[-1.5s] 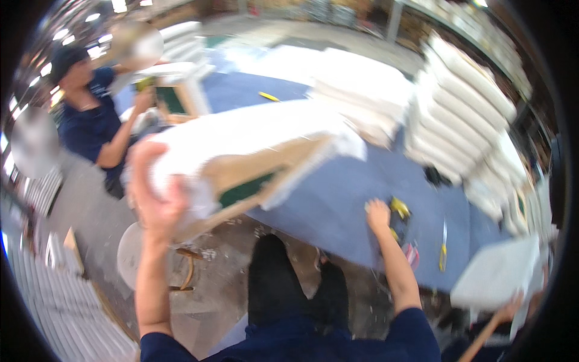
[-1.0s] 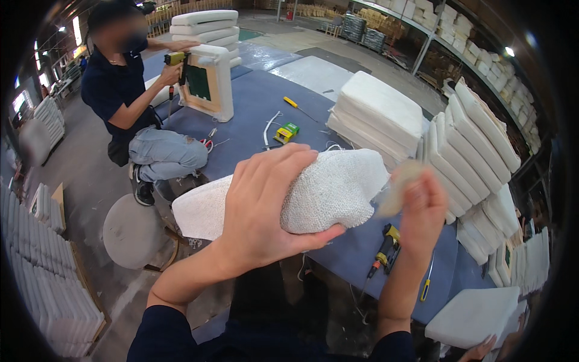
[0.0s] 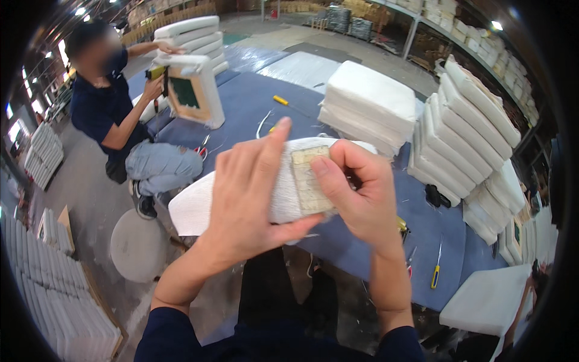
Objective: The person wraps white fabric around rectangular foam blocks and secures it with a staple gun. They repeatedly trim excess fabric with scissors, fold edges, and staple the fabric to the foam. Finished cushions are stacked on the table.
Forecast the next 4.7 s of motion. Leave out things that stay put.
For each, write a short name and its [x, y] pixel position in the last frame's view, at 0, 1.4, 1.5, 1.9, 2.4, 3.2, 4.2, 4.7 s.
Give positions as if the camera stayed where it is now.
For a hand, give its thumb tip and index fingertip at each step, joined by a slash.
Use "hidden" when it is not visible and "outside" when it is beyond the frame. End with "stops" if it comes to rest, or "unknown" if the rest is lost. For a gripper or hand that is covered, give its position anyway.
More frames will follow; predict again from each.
white fabric-covered cushion with wooden base: [271, 188] [262, 158] [273, 162] [291, 164] [304, 162] [224, 202] [316, 179] [309, 182]
yellow and black pneumatic staple gun: [402, 228] [318, 261] [291, 261] [291, 248] [300, 236] [388, 242] stops
small beige measuring card: [311, 181] [354, 223] stops
left hand: [306, 213]/[282, 122] [238, 153]/[247, 119] [248, 161]/[259, 126] [245, 175]/[280, 136] [241, 163]/[282, 129] [184, 240]/[174, 191] [307, 194]/[336, 168] [340, 194]/[345, 190]
right hand: [327, 163]/[339, 180] [290, 248]/[298, 229] [271, 244]/[281, 216] [259, 243]/[277, 208] [265, 231]/[278, 207] [327, 235]/[353, 208] [369, 232]/[387, 209] [376, 206]/[384, 200]

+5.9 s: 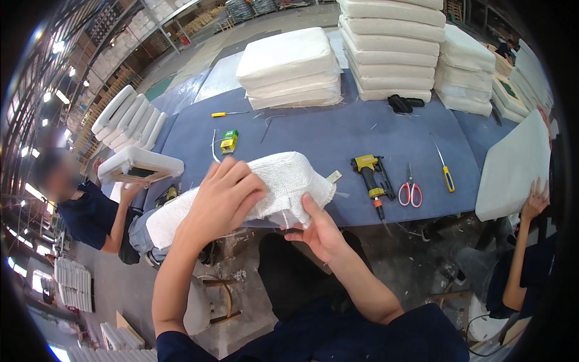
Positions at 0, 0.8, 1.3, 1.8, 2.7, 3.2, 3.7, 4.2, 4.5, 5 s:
white fabric-covered cushion with wooden base: [242, 199] [260, 193] [227, 178] [234, 176] [228, 170] [222, 166] [232, 162] [223, 206] [220, 228] [226, 226]
yellow and black pneumatic staple gun: [371, 176] [371, 176] [371, 176] [371, 176] [371, 172] [315, 182] [303, 180] [371, 185] [381, 187] [388, 189]
left hand: [262, 201]/[255, 195] [313, 155]/[301, 165] [239, 178]/[259, 154] [272, 158]/[277, 129] [289, 149]/[294, 134] [276, 145]/[291, 128] [274, 145]/[294, 129] [308, 199]/[310, 176] [296, 247]/[303, 229] [202, 272]/[167, 232]
right hand: [307, 193]/[289, 199] [311, 195]/[298, 181] [300, 163]/[285, 155] [293, 165]/[281, 158] [363, 176]/[374, 160] [296, 185]/[291, 175] [283, 182]/[282, 181] [363, 191]/[372, 181] [360, 194]/[367, 181] [285, 199]/[285, 190]

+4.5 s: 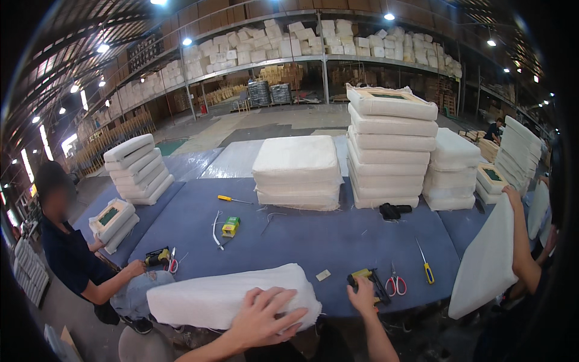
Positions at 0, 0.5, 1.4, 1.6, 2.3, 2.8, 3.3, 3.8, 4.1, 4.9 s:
white fabric-covered cushion with wooden base: [231, 299] [225, 299] [243, 243] [239, 250] [241, 246] [246, 241] [250, 233] [249, 245] [249, 250] [271, 266]
left hand: [294, 324]/[304, 309] [210, 330]/[183, 289] [221, 294]/[202, 274] [219, 275]/[204, 258] [198, 254]/[203, 254] [196, 241]/[200, 240] [215, 241]/[217, 237] [252, 293]/[211, 243] [258, 278]/[216, 245] [262, 298]/[260, 265]
right hand: [347, 290]/[355, 279] [278, 288]/[278, 280] [230, 277]/[225, 250] [243, 263]/[233, 240] [227, 263]/[233, 247] [231, 259]/[233, 235] [233, 246]/[231, 231] [241, 283]/[248, 279] [240, 268]/[244, 262] [295, 292]/[303, 265]

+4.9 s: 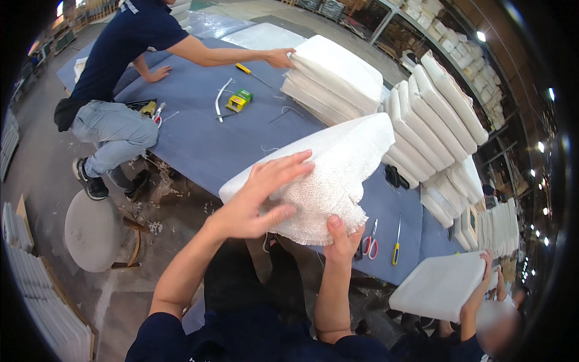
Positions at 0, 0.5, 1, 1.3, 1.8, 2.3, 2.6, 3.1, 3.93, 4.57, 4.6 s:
white fabric-covered cushion with wooden base: [317, 176] [311, 169] [306, 155] [310, 142] [323, 129] [310, 118] [312, 122] [296, 130] [297, 140] [303, 131] [302, 137]
yellow and black pneumatic staple gun: [359, 249] [359, 249] [359, 249] [359, 249] [359, 249] [359, 249] [359, 249] [353, 235] [322, 192] [310, 177] [312, 181]
left hand: [296, 217]/[314, 173] [293, 178]/[308, 164] [287, 169]/[286, 133] [304, 182]/[272, 119] [297, 166]/[269, 115] [272, 138]/[274, 104] [266, 131]/[269, 109] [245, 109]/[251, 91] [268, 130]/[268, 95] [256, 148]/[264, 98] [259, 152]/[258, 100]
right hand: [328, 220]/[339, 189] [311, 217]/[319, 190] [307, 197]/[311, 167] [308, 192]/[308, 167] [312, 148]/[300, 147] [274, 150]/[265, 141] [269, 146]/[259, 137] [335, 218]/[352, 208] [300, 198]/[311, 173] [291, 186]/[300, 161] [294, 190]/[304, 164]

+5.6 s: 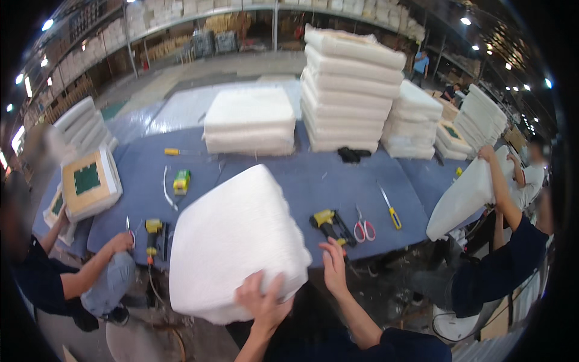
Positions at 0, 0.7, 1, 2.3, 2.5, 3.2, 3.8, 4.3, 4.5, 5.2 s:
white fabric-covered cushion with wooden base: [237, 244] [246, 249] [245, 247] [239, 236] [248, 230] [229, 158] [225, 152] [214, 156] [217, 158] [215, 161]
left hand: [289, 289]/[278, 274] [207, 260]/[192, 245] [207, 259]/[193, 246] [191, 281]/[176, 275] [178, 273]/[169, 269] [155, 167]/[152, 157] [159, 186]/[153, 169] [248, 145]/[241, 108] [249, 149]/[244, 112] [255, 131]/[252, 109]
right hand: [325, 253]/[321, 247] [265, 243]/[268, 222] [238, 209]/[249, 193] [296, 280]/[304, 264] [296, 270]/[303, 255] [279, 164]/[270, 173] [283, 139]/[274, 143] [267, 121]/[258, 129] [271, 127]/[267, 130] [263, 139]/[259, 144]

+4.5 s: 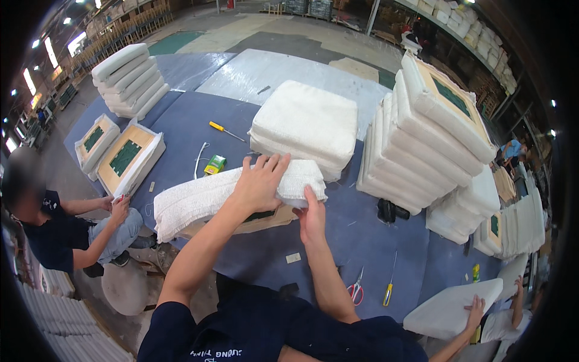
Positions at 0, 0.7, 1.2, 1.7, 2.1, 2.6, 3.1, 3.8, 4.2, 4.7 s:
yellow and black pneumatic staple gun: [326, 278] [326, 278] [326, 278] [328, 275] [338, 205] [318, 194] [278, 200] [313, 188] [303, 185] [293, 197]
left hand: [277, 197]/[286, 155] [291, 179]/[298, 149] [309, 164]/[313, 142] [307, 165]/[312, 136] [301, 166]/[304, 138] [295, 178]/[308, 145] [285, 143]/[291, 134] [284, 165]/[299, 141] [278, 167]/[300, 144] [274, 142]/[282, 136]
right hand: [309, 184]/[306, 178] [300, 180]/[296, 179] [308, 215]/[312, 214] [317, 277]/[338, 266] [319, 213]/[320, 205] [302, 195]/[305, 190] [267, 205]/[275, 195] [296, 192]/[297, 190] [288, 188]/[290, 187] [278, 199]/[280, 195]

